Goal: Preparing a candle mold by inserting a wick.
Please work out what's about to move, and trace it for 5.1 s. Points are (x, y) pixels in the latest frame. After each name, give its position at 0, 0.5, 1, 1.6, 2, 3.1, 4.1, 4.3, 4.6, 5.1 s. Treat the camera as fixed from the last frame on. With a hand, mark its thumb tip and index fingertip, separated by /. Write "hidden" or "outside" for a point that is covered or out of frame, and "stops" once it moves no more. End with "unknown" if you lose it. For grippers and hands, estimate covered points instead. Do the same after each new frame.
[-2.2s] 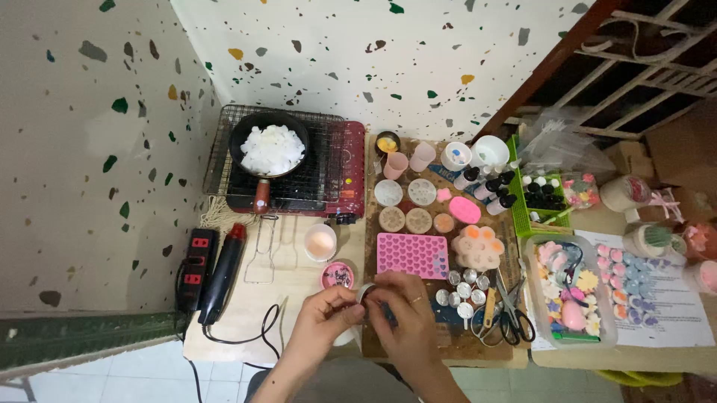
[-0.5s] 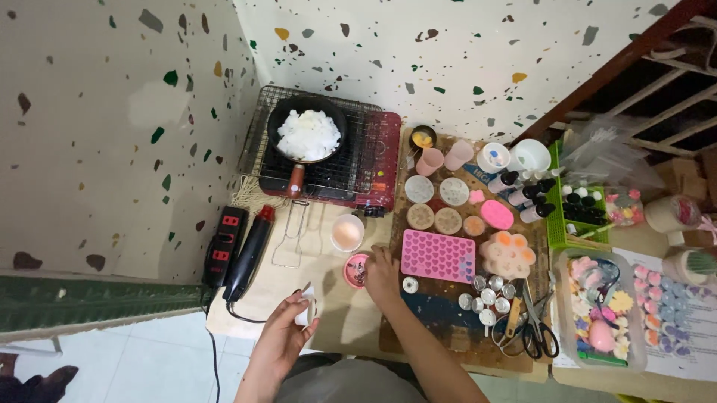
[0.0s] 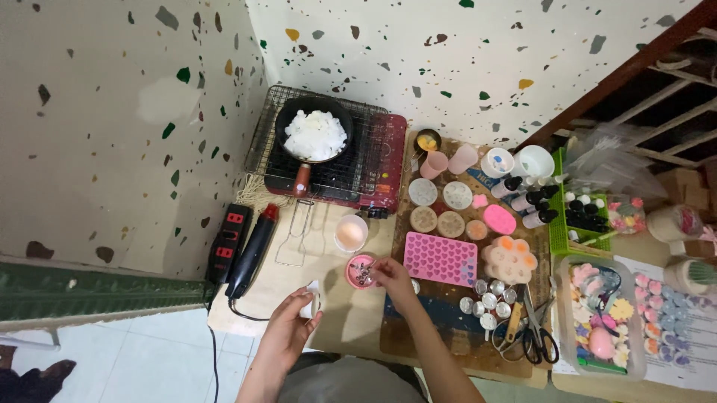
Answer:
white roll of adhesive dots: (309, 302) (346, 312) (353, 318) (358, 318) (363, 304) (373, 313) (382, 306) stops
short wick with metal tab: (369, 268) (362, 290) hidden hidden hidden (420, 306) (404, 295) (403, 290) (402, 287) (407, 293)
left hand: (307, 296)/(308, 289) (349, 289)/(357, 286) (361, 296)/(371, 296) (370, 299)/(376, 300) (358, 295)/(368, 275) (392, 327)/(381, 269) (402, 317)/(385, 271) (402, 314)/(382, 269) (407, 316)/(387, 274) (407, 315)/(382, 272)
right hand: (373, 271)/(374, 269) (363, 293)/(371, 283) (372, 304)/(372, 292) (381, 305)/(383, 297) (403, 301)/(404, 296) (424, 310)/(423, 305) (407, 308)/(415, 297) (411, 301)/(416, 294) stops

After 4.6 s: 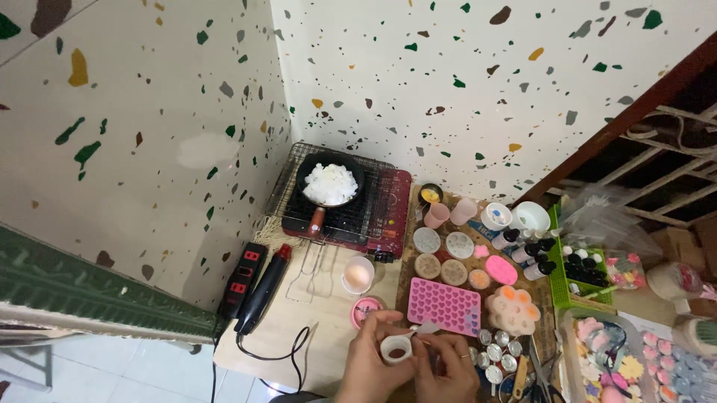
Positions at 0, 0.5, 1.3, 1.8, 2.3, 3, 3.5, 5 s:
white roll of adhesive dots: (395, 349) (397, 347) (393, 362) (392, 365) (355, 345) (356, 379) (406, 365) (405, 387)
small aluminum tealight cup: (489, 363) (489, 363) (489, 363) (489, 363) (489, 363) (489, 363) (433, 356) (435, 350)
short wick with metal tab: (412, 332) (417, 333) (425, 345) (424, 351) hidden hidden hidden hidden
left hand: (416, 359)/(398, 317) (417, 358)/(394, 314) (408, 376)/(399, 312) (406, 379)/(405, 326) (351, 321)/(365, 329) (374, 355)/(379, 355) (428, 377)/(441, 338) (422, 352)/(429, 364)
right hand: (416, 344)/(422, 338) (421, 340)/(427, 333) (431, 352)/(427, 351) (434, 354)/(430, 353) (427, 375)/(425, 374) (473, 375)/(474, 374) outside (442, 359)/(447, 351)

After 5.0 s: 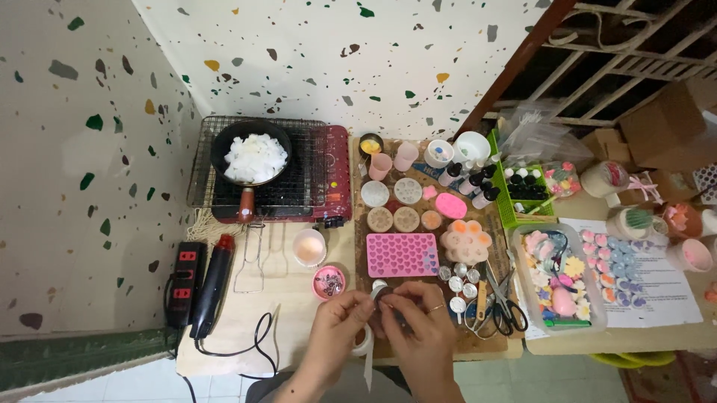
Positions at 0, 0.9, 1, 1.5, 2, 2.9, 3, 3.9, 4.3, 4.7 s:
white roll of adhesive dots: (361, 339) (343, 338) (348, 341) (349, 336) (345, 338) (356, 312) (353, 310) (262, 310) (258, 319) (256, 324)
small aluminum tealight cup: (382, 297) (381, 302) (379, 301) (374, 308) (371, 311) (384, 285) (394, 267) (391, 285) stops
short wick with metal tab: hidden (380, 300) (378, 299) (375, 306) (372, 311) (384, 285) (394, 267) (391, 285) stops
left hand: (371, 302)/(381, 310) (360, 301)/(375, 297) (362, 301)/(380, 298) (356, 292)/(377, 312) (355, 297)/(374, 318) (370, 276)/(378, 291) (361, 267)/(380, 283) (249, 311)/(256, 293) (246, 319)/(253, 300) (252, 326)/(256, 304)
right hand: (387, 306)/(390, 296) (373, 319)/(386, 281) (371, 317)/(386, 281) (388, 300)/(388, 287) (380, 301)/(382, 292) (377, 303)/(378, 269) (386, 280)/(389, 257) (335, 288)/(333, 277) (322, 281)/(321, 271) (319, 270)/(321, 265)

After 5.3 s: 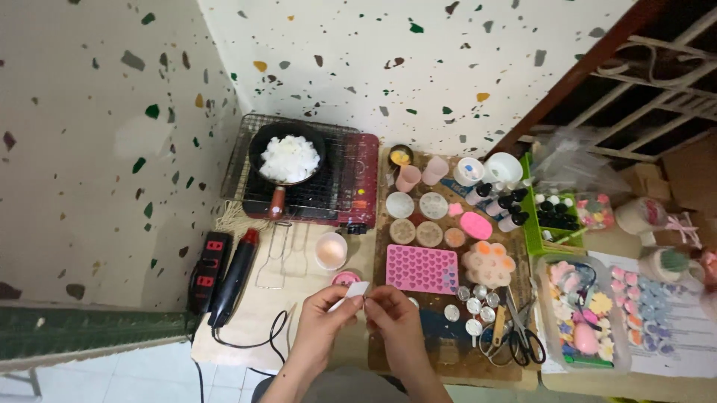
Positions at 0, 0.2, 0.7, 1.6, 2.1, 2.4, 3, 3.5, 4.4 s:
white roll of adhesive dots: (342, 302) (345, 306) (359, 296) (372, 316) (367, 320) (367, 320) (368, 314) (365, 315) (368, 325)
short wick with metal tab: (365, 297) (367, 301) (369, 306) (391, 308) (403, 308) (402, 309) (387, 301) (380, 299) (395, 302)
left hand: (358, 301)/(361, 297) (360, 299)/(359, 289) (361, 298)/(357, 294) (385, 326)/(375, 281) (366, 328)/(365, 278) (369, 328)/(364, 278) (374, 328)/(364, 278) (378, 328)/(362, 275) (371, 342)/(369, 277)
right hand: (370, 303)/(370, 299) (370, 309)/(373, 303) (372, 317)/(375, 306) (399, 318)/(396, 310) (407, 315)/(402, 308) (397, 316)/(396, 307) (392, 309)/(398, 301) (386, 311)/(390, 302) (397, 311)/(400, 305)

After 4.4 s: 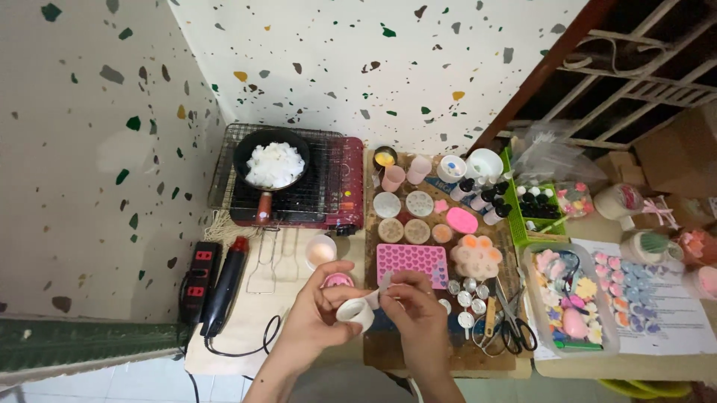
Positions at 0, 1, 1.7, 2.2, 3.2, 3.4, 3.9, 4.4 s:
white roll of adhesive dots: (355, 315) (357, 326) (298, 323) (321, 346) (367, 340) (367, 341) (368, 347) (369, 350)
small aluminum tealight cup: (465, 319) (465, 319) (465, 319) (464, 313) (415, 289) (407, 295) stops
short wick with metal tab: (381, 291) hidden hidden hidden hidden hidden (395, 304) (396, 306)
left hand: (358, 329)/(353, 268) (360, 341)/(356, 282) (294, 290)/(312, 318) (337, 325)/(344, 319) (386, 310)/(396, 310) (385, 309)/(396, 306) (386, 314)/(396, 310) (385, 317)/(396, 314)
right hand: (384, 300)/(386, 293) (390, 308)/(386, 304) (432, 335)/(434, 335) (449, 326)/(451, 326) (407, 355)/(413, 350) (412, 344)/(417, 337) (400, 316)/(404, 306) (397, 312)/(402, 303)

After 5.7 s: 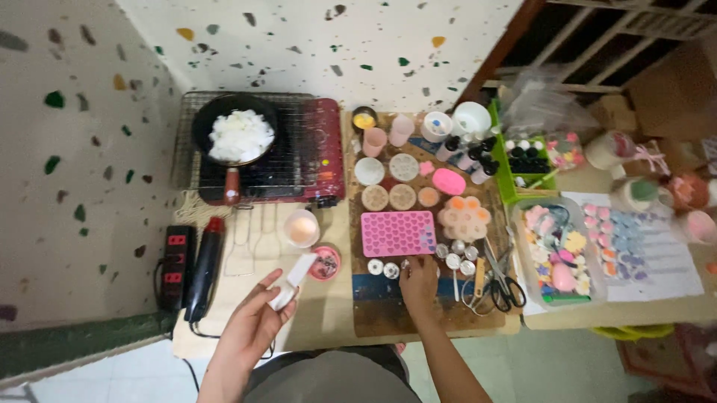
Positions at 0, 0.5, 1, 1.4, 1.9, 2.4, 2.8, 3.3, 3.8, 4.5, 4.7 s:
white roll of adhesive dots: (282, 294) (263, 303) (260, 304) (280, 302) (315, 298) (310, 293) (313, 269) (319, 286) (326, 304) (326, 304) (326, 293)
short wick with metal tab: hidden hidden hidden (321, 257) (319, 260) (317, 273) (323, 271) (358, 284) (363, 280) (342, 286) (345, 284)
left hand: (274, 289)/(283, 273) (251, 299)/(257, 286) (251, 300)/(254, 288) (293, 292)/(286, 284) (312, 274)/(321, 275) (317, 273)/(322, 271) (319, 275)/(327, 274) (328, 295)/(313, 247) (324, 323)/(317, 258) (334, 324)/(321, 261) (345, 309)/(320, 259)
right hand: (403, 268)/(404, 261) (327, 265)/(325, 254) (321, 258)/(320, 251) (323, 260)/(323, 258) (324, 278)/(327, 255) (323, 280)/(324, 272) (330, 279)/(330, 272) (359, 294)/(360, 284) (369, 284)/(366, 277) (350, 293)/(352, 282) (352, 298)/(351, 280)

